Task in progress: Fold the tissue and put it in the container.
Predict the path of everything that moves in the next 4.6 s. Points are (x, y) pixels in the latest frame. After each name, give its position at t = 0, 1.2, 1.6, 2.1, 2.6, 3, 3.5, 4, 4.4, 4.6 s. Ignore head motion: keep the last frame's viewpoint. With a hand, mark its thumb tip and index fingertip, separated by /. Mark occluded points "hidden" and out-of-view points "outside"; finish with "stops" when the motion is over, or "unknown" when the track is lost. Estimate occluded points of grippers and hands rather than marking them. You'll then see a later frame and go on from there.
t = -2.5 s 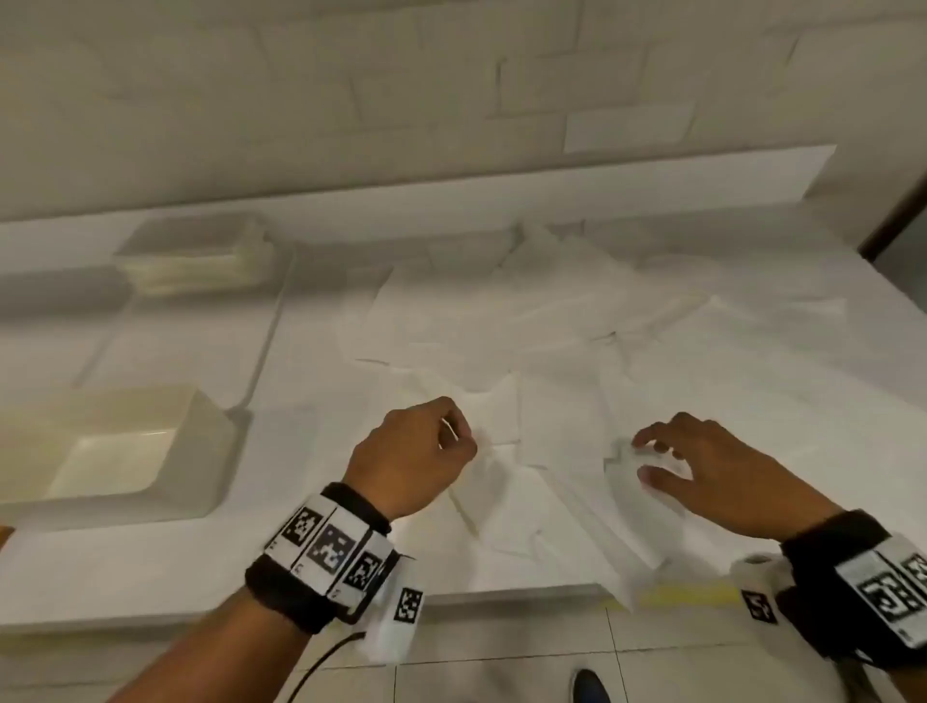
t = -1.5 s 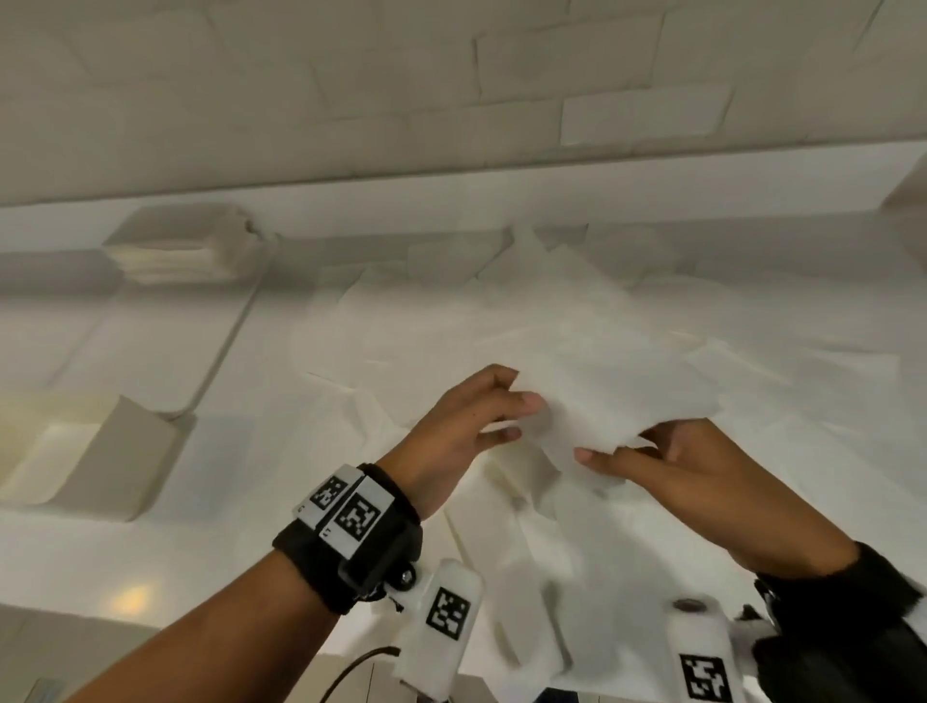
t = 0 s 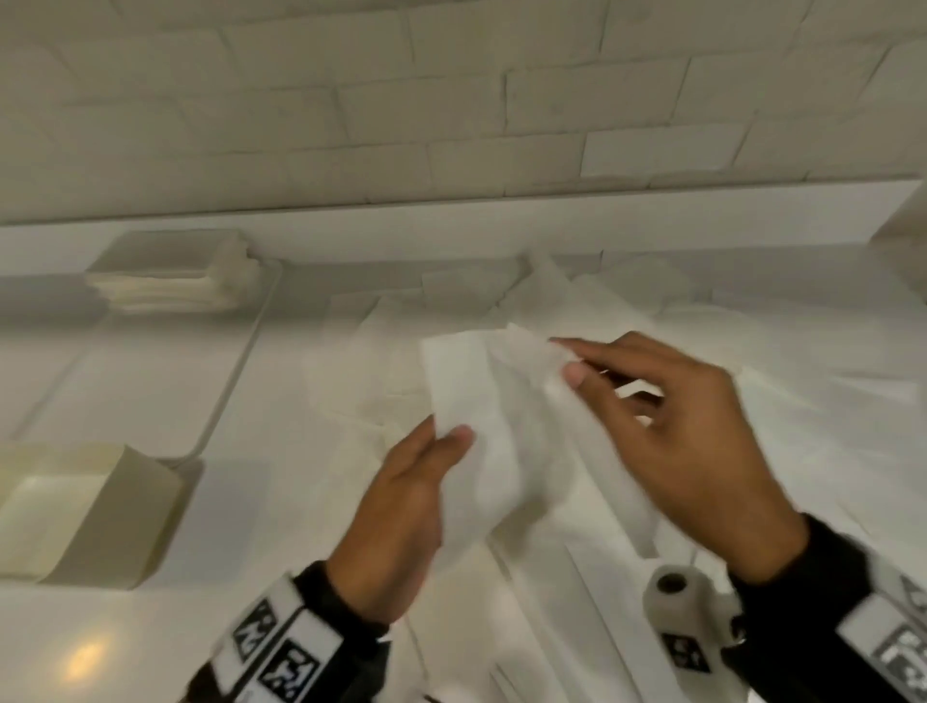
white tissue bundle: (514, 435) (525, 418) (450, 461) (359, 464) outside (46, 522) hidden hidden hidden hidden
white tissue bundle: hidden hidden hidden hidden hidden hidden hidden (575, 514) (601, 501) (557, 464)
left hand: (461, 428)/(493, 409) (411, 393)/(442, 372) (434, 438)/(452, 394) (310, 426)/(328, 386) outside outside outside (522, 526)/(537, 489) (525, 520)/(526, 512) (504, 435)/(504, 437)
right hand: (572, 368)/(552, 338) (596, 390)/(569, 380) (465, 419)/(493, 388) (364, 517)/(372, 462) (37, 461)/(27, 425) (74, 502)/(52, 473) (326, 479)/(312, 460) (632, 573)/(602, 511) (649, 528)/(637, 483) (708, 477)/(711, 431)

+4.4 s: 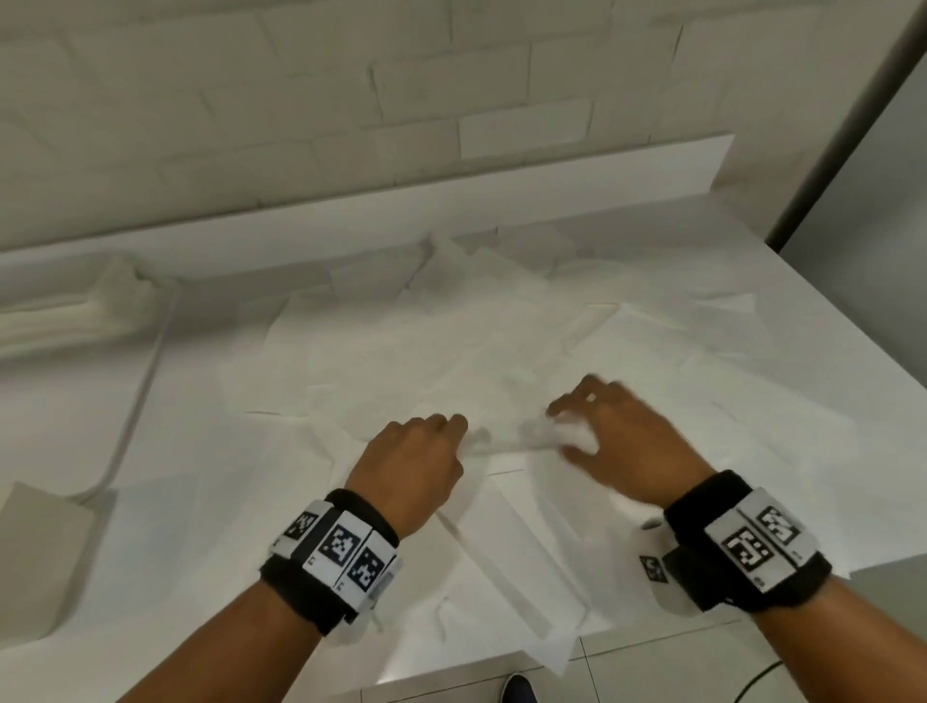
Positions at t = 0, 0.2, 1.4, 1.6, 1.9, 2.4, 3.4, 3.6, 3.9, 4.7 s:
white tissue bundle: (514, 432) (467, 402) (490, 378) (486, 422) (486, 395) (445, 402) (195, 427) (118, 386) (154, 463) (147, 467)
left hand: (451, 465)/(451, 457) (415, 386)/(416, 390) (394, 327)/(426, 320) (415, 328)/(482, 339) (427, 378)/(444, 363) (415, 345)/(431, 325) (175, 429)/(178, 377) (98, 430)/(70, 390) (155, 495)/(129, 453) (127, 482)/(118, 457)
right hand: (557, 445)/(543, 410) (601, 394)/(599, 357) (564, 360)/(514, 346) (519, 322)/(486, 315) (542, 266)/(538, 264) (455, 313)/(466, 305) (210, 396)/(218, 393) (147, 409)/(108, 367) (190, 483)/(150, 436) (197, 480)/(182, 453)

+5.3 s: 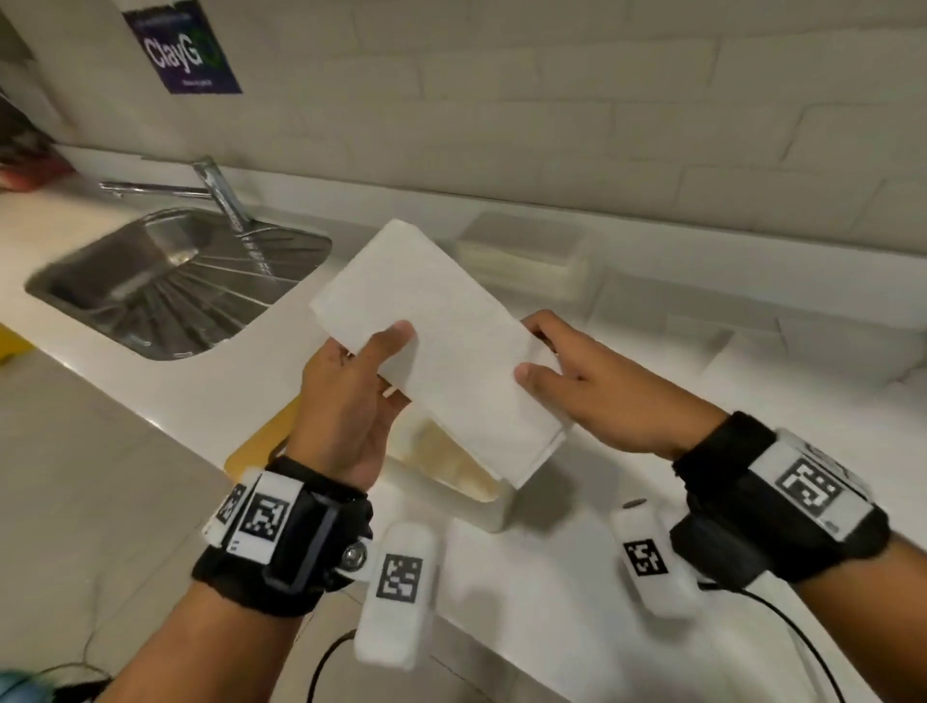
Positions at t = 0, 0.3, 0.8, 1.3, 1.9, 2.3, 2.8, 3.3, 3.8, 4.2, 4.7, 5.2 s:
white tissue bundle: (442, 351) (413, 407) (430, 436) (421, 429) (445, 442) stops
white tissue bundle: hidden hidden hidden hidden outside outside outside (747, 485) (837, 581) (717, 516) (808, 646) (658, 511)
left hand: (403, 324)/(401, 300) (357, 377)/(355, 339) (403, 417)/(413, 412) (393, 412)/(414, 401) (868, 685)/(858, 656) outside/(912, 697) outside (792, 482)/(806, 464) (885, 574)/(911, 551) (724, 498)/(748, 483) (871, 558)/(901, 590) (682, 488)/(664, 462)
right hand: (507, 361)/(498, 345) (463, 392)/(454, 375) (480, 442)/(471, 433) (462, 444)/(462, 443) outside outside outside outside outside outside (889, 634)/(846, 562) (884, 693)/(880, 679)

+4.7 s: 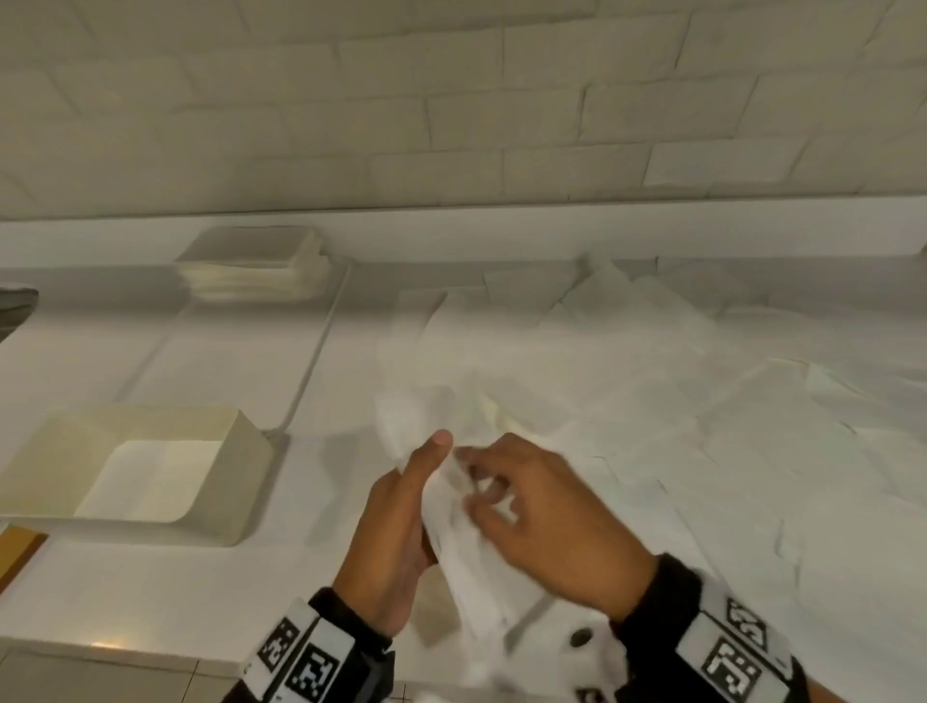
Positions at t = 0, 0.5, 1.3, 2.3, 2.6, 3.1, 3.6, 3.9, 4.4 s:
white tissue bundle: (463, 529) (377, 466) (493, 500) (555, 480) (550, 490) (563, 415) (540, 459) (519, 456) (347, 433)
left hand: (450, 447)/(485, 462) (352, 442)/(347, 424) (501, 460)/(498, 438) (551, 444)/(559, 431) (552, 435)/(556, 427) (539, 419)/(557, 403) (535, 461)/(549, 440) (532, 456)/(539, 433) (293, 369)/(299, 339)
right hand: (462, 498)/(443, 456) (519, 539)/(527, 530) (564, 484)/(546, 473) (564, 459)/(565, 411) (583, 445)/(560, 420) (577, 422)/(577, 377) (551, 490)/(537, 455) (558, 498)/(541, 462) (399, 433)/(374, 400)

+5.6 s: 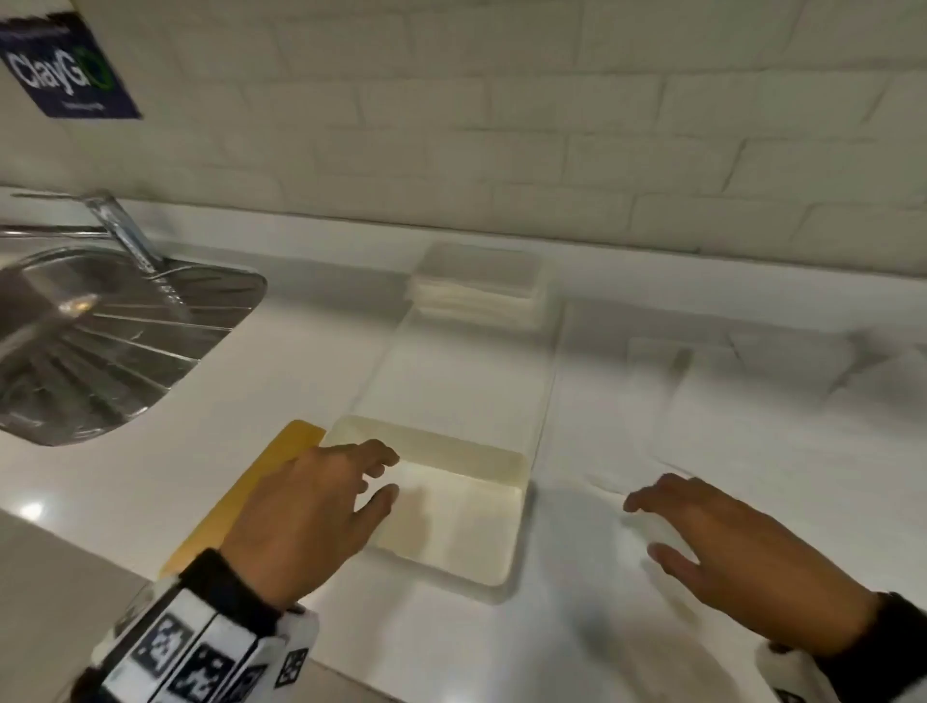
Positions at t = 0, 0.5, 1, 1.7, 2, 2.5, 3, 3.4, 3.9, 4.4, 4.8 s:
white tissue bundle: hidden (746, 637) (823, 682) (591, 664) (702, 519) (758, 581) (722, 599) (855, 683) (714, 624) (811, 649) (733, 568)
left hand: (403, 483)/(407, 456) outside/(784, 687) (812, 624)/(795, 611) (588, 627)/(605, 647) (717, 544)/(734, 521) (742, 536)/(751, 504) (714, 557)/(735, 544) (795, 574)/(787, 546) (684, 548)/(680, 527) (815, 584)/(778, 544) (744, 547)/(750, 511)
right hand: (634, 540)/(603, 495) (797, 629)/(769, 613) outside (742, 619)/(704, 604) outside/(922, 557) (892, 590)/(866, 562) outside outside outside (893, 618)/(863, 567) (763, 533)/(738, 465)

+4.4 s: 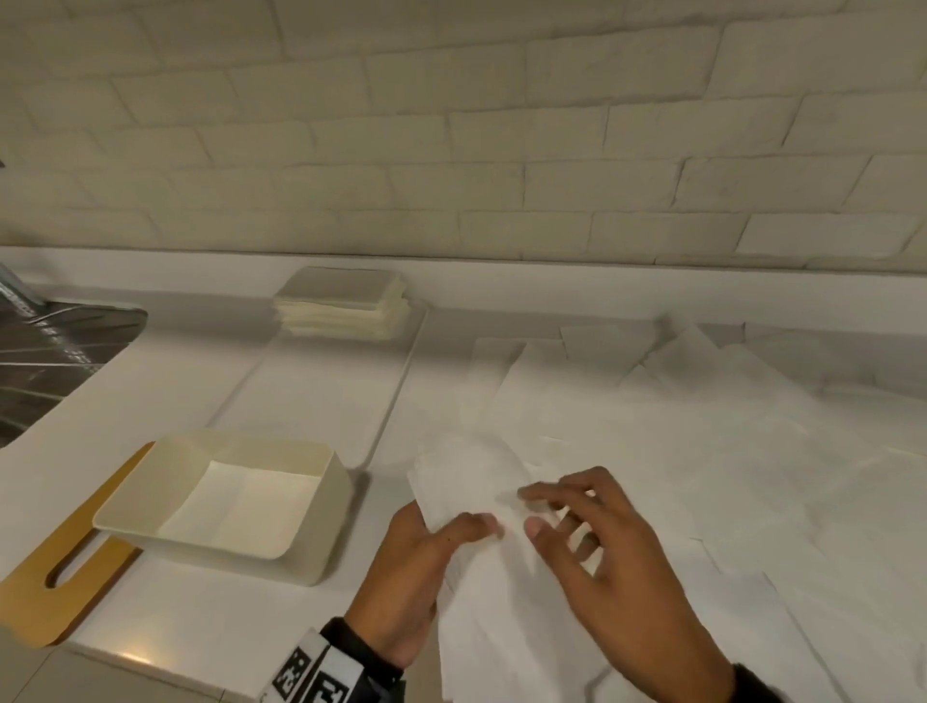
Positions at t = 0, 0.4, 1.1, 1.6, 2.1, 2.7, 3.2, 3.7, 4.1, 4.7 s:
white tissue bundle: (500, 565) (472, 514) (464, 436) (462, 435) (321, 424) (229, 496) (254, 515) hidden hidden hidden
white tissue sheets: hidden hidden hidden hidden hidden hidden hidden (784, 676) outside (715, 684)
left hand: (495, 510)/(498, 487) (472, 494)/(484, 464) (449, 452)/(450, 413) (455, 453)/(455, 430) (306, 398)/(315, 380) (157, 478)/(164, 428) (231, 499)/(219, 522) (449, 462)/(447, 446) (840, 662)/(856, 678) (745, 637)/(714, 616)
right hand: (523, 523)/(514, 488) (467, 476)/(477, 427) (485, 459)/(474, 407) (484, 475)/(474, 438) (376, 437)/(369, 420) (269, 483)/(254, 457) (270, 452)/(271, 440) (863, 672)/(815, 593) (909, 663)/(857, 613) (823, 608)/(812, 556)

